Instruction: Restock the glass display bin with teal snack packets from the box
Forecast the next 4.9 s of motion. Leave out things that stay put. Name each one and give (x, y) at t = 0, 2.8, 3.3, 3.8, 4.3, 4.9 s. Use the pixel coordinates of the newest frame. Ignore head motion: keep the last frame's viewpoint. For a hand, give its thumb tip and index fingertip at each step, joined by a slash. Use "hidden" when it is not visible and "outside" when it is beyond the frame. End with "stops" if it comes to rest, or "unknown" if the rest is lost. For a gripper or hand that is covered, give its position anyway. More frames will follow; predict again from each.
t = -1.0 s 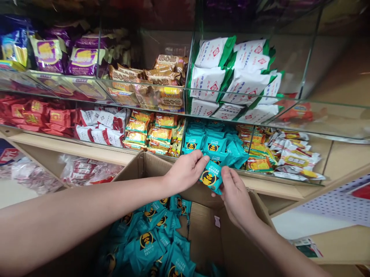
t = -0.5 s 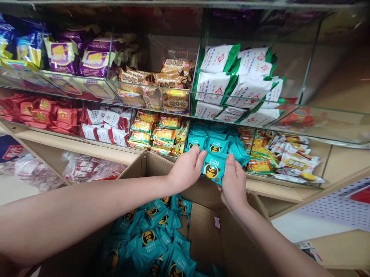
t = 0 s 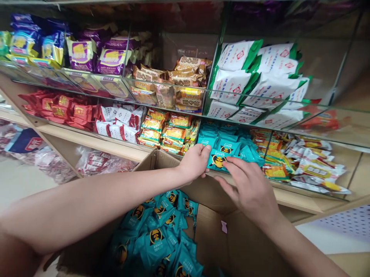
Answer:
teal snack packet: hidden hidden (225, 192) (227, 183) (221, 183) hidden
left hand: (212, 147)/(208, 156) (204, 218)/(204, 202) (233, 195)/(231, 189) (232, 171)/(233, 175) (225, 164)/(223, 175) (238, 203)/(232, 208)
right hand: (222, 179)/(224, 165) (223, 274)/(217, 273) (236, 186)/(234, 174) (242, 183)/(243, 175) (229, 195)/(230, 181) (240, 130)/(235, 131)

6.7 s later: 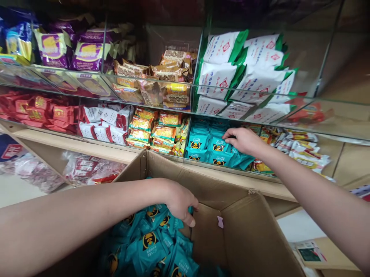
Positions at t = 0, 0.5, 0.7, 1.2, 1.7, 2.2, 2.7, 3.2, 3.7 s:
teal snack packet: hidden hidden hidden (210, 207) (220, 181) (218, 175) (231, 155) hidden hidden
left hand: (197, 228)/(199, 212) (197, 222)/(197, 206) (198, 221)/(199, 206) (206, 221)/(212, 199) (229, 186)/(223, 181) (221, 180)/(214, 161) (222, 165)/(215, 156) (222, 215)/(229, 200) (217, 229)/(223, 216)

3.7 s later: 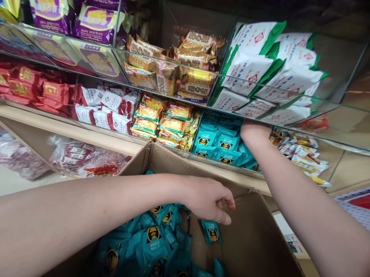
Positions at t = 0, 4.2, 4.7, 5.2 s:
left hand: (233, 226)/(235, 213) (208, 239)/(207, 222) (199, 241)/(199, 222) (210, 248)/(208, 220)

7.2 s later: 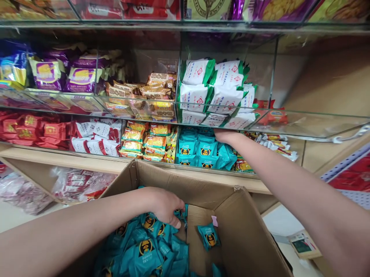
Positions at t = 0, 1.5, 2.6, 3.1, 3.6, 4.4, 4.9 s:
teal snack packet: hidden (179, 202) (205, 175) hidden hidden hidden hidden

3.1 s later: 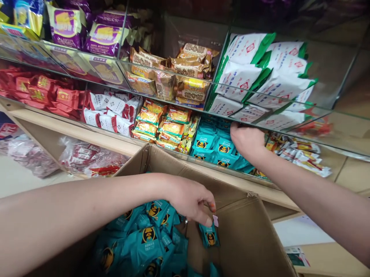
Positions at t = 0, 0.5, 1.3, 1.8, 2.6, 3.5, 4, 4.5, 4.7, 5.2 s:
teal snack packet: hidden hidden hidden hidden hidden (195, 210) (222, 187) (231, 178) (235, 183) (229, 181)
left hand: (215, 229)/(217, 215) (206, 230)/(212, 214) (203, 230)/(205, 213) (201, 230)/(203, 212) (194, 224)/(194, 210) (193, 224)/(199, 205) (227, 197)/(221, 186) (223, 156)/(223, 169) (228, 172)/(229, 177) (227, 180)/(219, 166)
right hand: (239, 131)/(235, 127) (231, 131)/(236, 134) (221, 129)/(231, 131) (222, 127)/(228, 123) (199, 242)/(198, 232) (193, 253)/(190, 246) (227, 189)/(226, 188) (233, 187)/(239, 189) (234, 186)/(236, 182) (232, 184)/(227, 177)

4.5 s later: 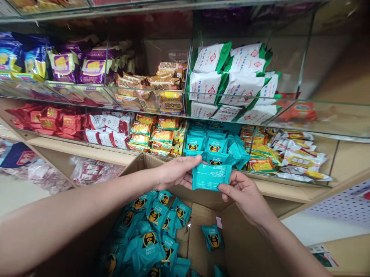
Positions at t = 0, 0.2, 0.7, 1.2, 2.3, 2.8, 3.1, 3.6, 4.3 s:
teal snack packet: (210, 176) (213, 181) (210, 180) (202, 171) (195, 130) stops
left hand: (204, 157)/(210, 169) (208, 171)/(214, 176) (211, 179)/(207, 167) (211, 171)/(206, 173) (205, 228)/(210, 217) (168, 232)/(177, 216) (168, 237)/(177, 220) (172, 229)/(179, 215) (167, 230)/(169, 217)
right hand: (219, 185)/(227, 187) (220, 184)/(223, 180) (218, 182)/(215, 176) (207, 188)/(215, 173) (201, 132)/(205, 132) (196, 174)/(202, 177) (194, 174)/(195, 178) (192, 131)/(197, 126) (196, 196)/(196, 198)

